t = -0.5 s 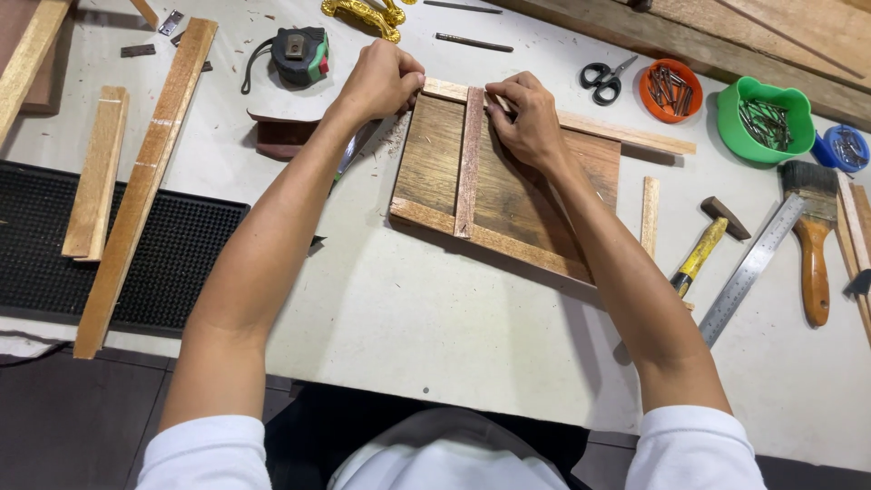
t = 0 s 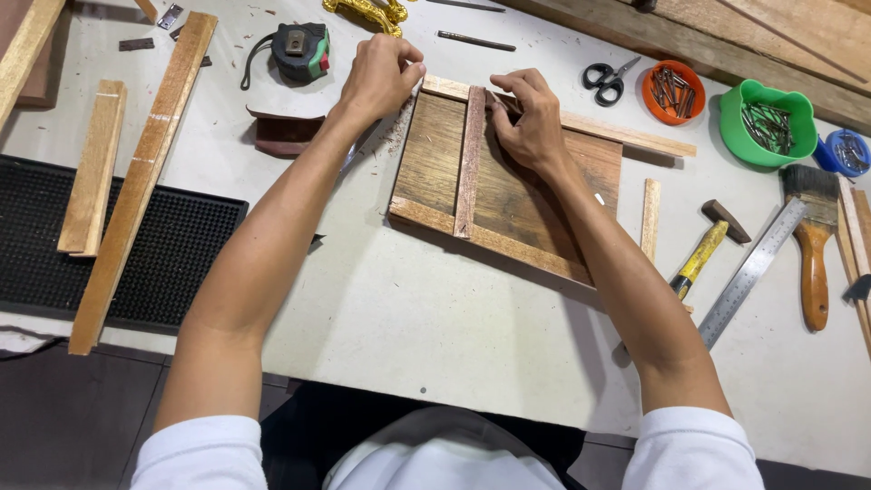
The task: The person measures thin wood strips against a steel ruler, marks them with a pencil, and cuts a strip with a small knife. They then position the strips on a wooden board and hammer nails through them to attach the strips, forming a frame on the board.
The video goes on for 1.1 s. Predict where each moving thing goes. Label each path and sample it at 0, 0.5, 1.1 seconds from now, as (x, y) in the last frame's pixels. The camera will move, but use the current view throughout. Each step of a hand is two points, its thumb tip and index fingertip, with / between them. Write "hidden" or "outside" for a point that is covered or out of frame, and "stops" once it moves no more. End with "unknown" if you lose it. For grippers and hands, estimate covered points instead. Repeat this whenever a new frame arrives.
long pale wood strip: (562, 120) (548, 107) (550, 108)
short reddish-brown wood strip: (470, 162) (453, 148) (456, 148)
left hand: (420, 68)/(419, 64) (462, 121)/(452, 104) (455, 110)/(458, 81)
right hand: (497, 102)/(493, 81) (466, 140)/(485, 101) (464, 146)/(476, 94)

